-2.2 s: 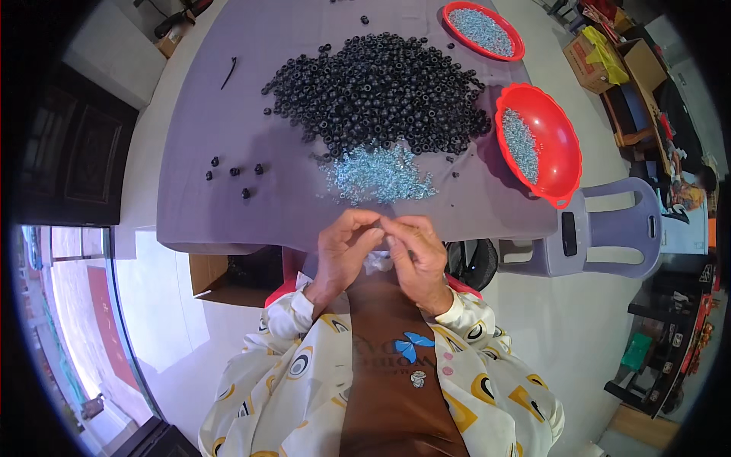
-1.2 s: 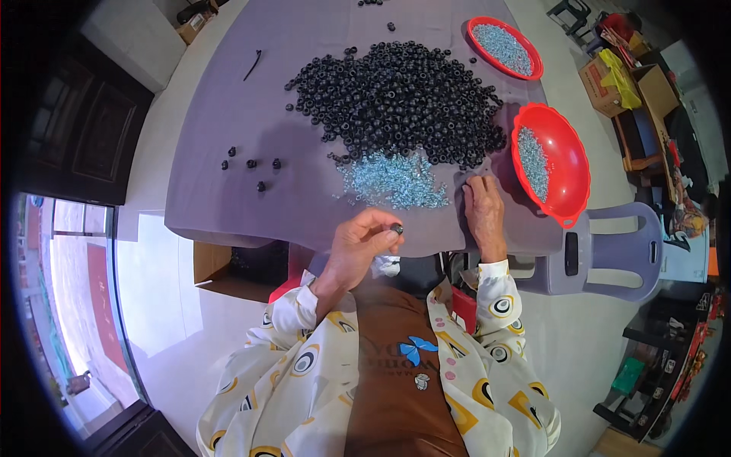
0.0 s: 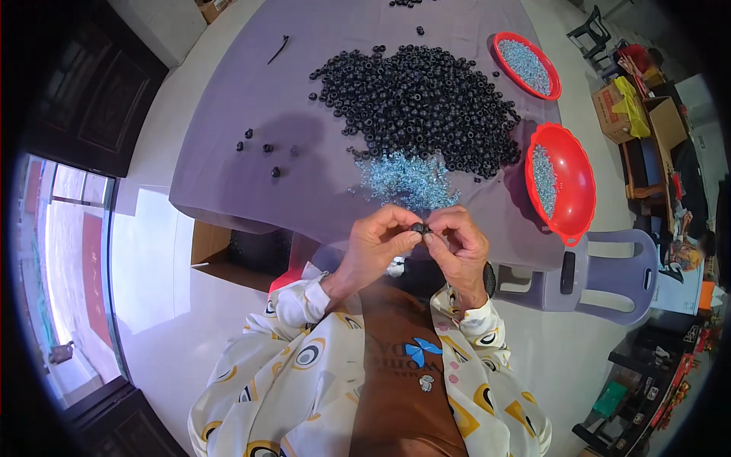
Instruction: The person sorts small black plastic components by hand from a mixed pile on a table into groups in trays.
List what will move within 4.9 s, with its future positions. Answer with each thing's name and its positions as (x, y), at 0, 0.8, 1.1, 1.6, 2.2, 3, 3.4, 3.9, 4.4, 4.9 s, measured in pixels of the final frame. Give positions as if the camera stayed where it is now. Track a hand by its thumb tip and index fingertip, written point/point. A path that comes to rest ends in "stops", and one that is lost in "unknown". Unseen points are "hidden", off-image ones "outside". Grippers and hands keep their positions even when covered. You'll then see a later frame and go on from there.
round black plastic housing: (417, 228) (419, 229) (419, 231) (416, 231) (415, 235) (405, 231) (398, 223) (406, 220) (409, 230) (403, 236)
left hand: (416, 236)/(416, 225) (418, 237)/(419, 224) (418, 240)/(419, 228) (415, 236)/(417, 231) (412, 237)/(415, 232) (399, 233)/(403, 226) (388, 225)/(394, 217) (400, 226)/(405, 219) (403, 233)/(407, 227) (399, 238)/(402, 232)
right hand: (428, 235)/(432, 226) (431, 235)/(439, 226) (427, 239)/(435, 231) (429, 236)/(432, 230) (418, 243)/(427, 231) (402, 233)/(413, 234) (392, 224)/(403, 228) (401, 227)/(418, 216) (402, 233)/(419, 231) (399, 238)/(412, 243)

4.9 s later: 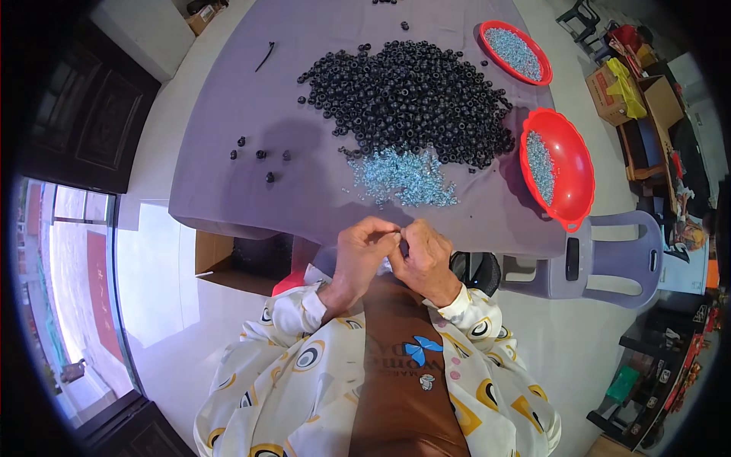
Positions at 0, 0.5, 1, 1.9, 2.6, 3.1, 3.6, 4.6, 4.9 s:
round black plastic housing: (399, 233) (394, 224) (383, 218) hidden (251, 172) stops
round black plastic housing: hidden hidden hidden hidden hidden (339, 129) (389, 179) (409, 220) (408, 217)
tiny translucent blue insert: hidden hidden hidden hidden hidden (481, 190) (472, 196) (427, 221) (424, 224)
left hand: (396, 235)/(398, 229) (389, 229)/(391, 222) (378, 223)/(380, 219) (257, 173)/(250, 165) (344, 131)/(341, 122) (341, 133)/(338, 123) (387, 187)/(391, 170) (409, 229)/(408, 216) (407, 226)/(405, 211)
right hand: (396, 235)/(409, 239) (396, 229)/(411, 200) (426, 217)/(438, 194) (462, 195)/(464, 188) (472, 188)/(473, 186) (483, 193)/(485, 189) (477, 199)/(479, 194) (432, 225)/(432, 217) (432, 226)/(431, 218)

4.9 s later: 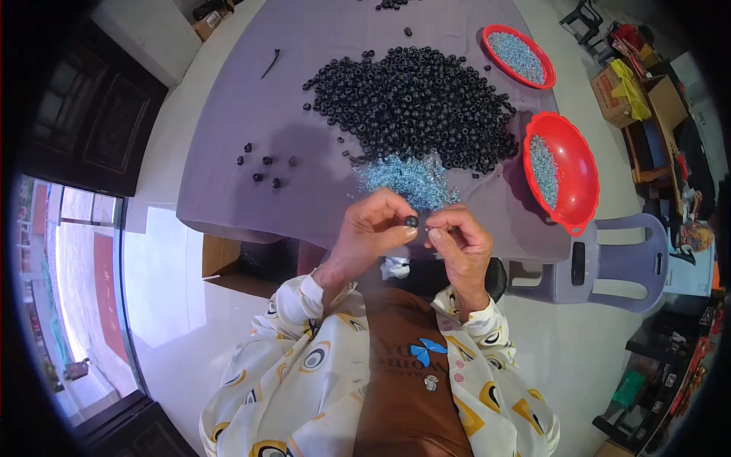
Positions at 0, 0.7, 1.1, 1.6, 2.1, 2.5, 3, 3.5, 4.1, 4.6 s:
round black plastic housing: (411, 222) (418, 229) (409, 216) (408, 251) (411, 251) (414, 244) (411, 231) (410, 225) stops
small black plastic cap: (475, 175) (475, 175) (475, 175) (475, 175) (475, 175) (475, 175) (454, 194) (427, 217) (417, 227) (422, 225)
left hand: (410, 230)/(408, 216) (412, 236)/(416, 222) (401, 215)/(412, 209) (402, 254)/(407, 245) (406, 253)/(410, 246) (409, 247)/(413, 242) (407, 237)/(412, 228) (407, 232)/(409, 221) (411, 235)/(410, 223) (413, 231)/(413, 221)
right hand: (434, 230)/(433, 223) (431, 227)/(430, 218) (438, 225)/(442, 217) (417, 249)/(422, 243) (414, 258)/(419, 252) (483, 193)/(485, 187) (478, 177)/(484, 172) (433, 213)/(430, 209) (419, 230)/(426, 223) (424, 229)/(432, 221)

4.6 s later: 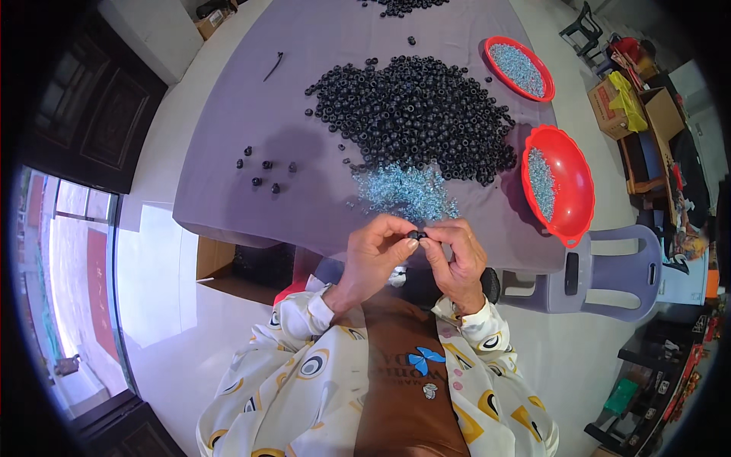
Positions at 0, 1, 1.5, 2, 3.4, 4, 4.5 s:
round black plastic housing: (413, 235) (413, 237) (413, 236) (415, 241) (291, 158) stops
left hand: (413, 242)/(413, 231) (413, 243)/(413, 236) (413, 241)/(414, 233) (414, 245)/(416, 239) (346, 152)/(357, 139) (353, 134)/(354, 123) (408, 233)/(407, 235)
right hand: (424, 239)/(431, 232) (427, 240)/(431, 232) (423, 247)/(426, 230) (415, 247)/(425, 237) (462, 226)/(468, 216) (474, 226)/(477, 220) (415, 240)/(417, 217)

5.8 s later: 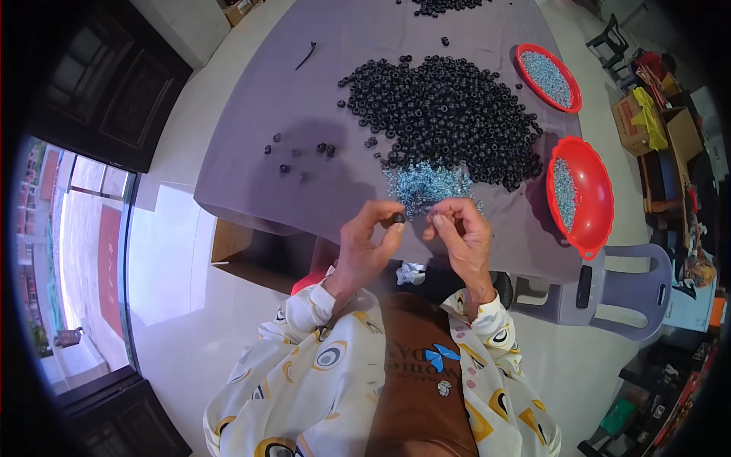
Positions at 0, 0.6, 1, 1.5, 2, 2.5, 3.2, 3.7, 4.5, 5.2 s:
round black plastic housing: (399, 218) (417, 230) (413, 241) (423, 243) (407, 230) (411, 232) (408, 231) (411, 227) (427, 230) (420, 233)
tiny translucent blue insert: (432, 213) (424, 230) hidden hidden hidden hidden hidden hidden hidden hidden
left hand: (396, 225)/(400, 211) (412, 233)/(416, 222) (408, 249)/(412, 236) (416, 250)/(424, 239) (405, 235)/(410, 223) (411, 238)/(413, 227) (405, 238)/(409, 227) (411, 232)/(412, 222) (427, 236)/(430, 228) (417, 237)/(421, 231)
right hand: (437, 215)/(437, 209) (429, 233)/(431, 228) (427, 245)/(425, 236) (503, 197)/(506, 194) (503, 189)/(506, 185) (436, 234)/(430, 221) (448, 221)/(442, 212) (456, 204)/(457, 197) (437, 241)/(436, 230) (501, 186)/(505, 180)

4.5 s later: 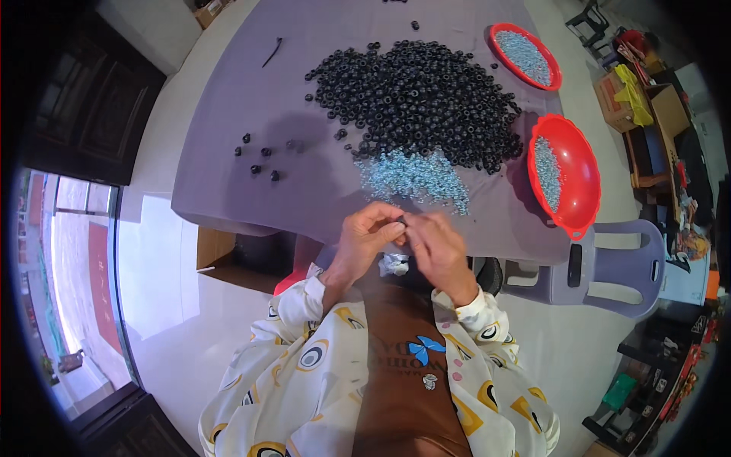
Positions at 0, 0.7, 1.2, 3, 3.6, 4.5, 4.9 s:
round black plastic housing: (401, 221) (393, 225) (414, 225) (410, 225) (405, 228) (308, 172) (273, 153)
small black plastic cap: hidden hidden (460, 211) (414, 227) hidden hidden hidden
left hand: (401, 227)/(404, 219) (392, 229)/(395, 222) (412, 230)/(414, 223) (407, 228)/(413, 221) (401, 231)/(408, 225) (285, 150)/(282, 140) (342, 137)/(338, 127)
right hand: (412, 231)/(410, 220) (478, 169)/(481, 162) (463, 214)/(464, 203) (415, 236)/(419, 219) (406, 234)/(412, 221) (432, 230)/(443, 210) (424, 239)/(427, 227)

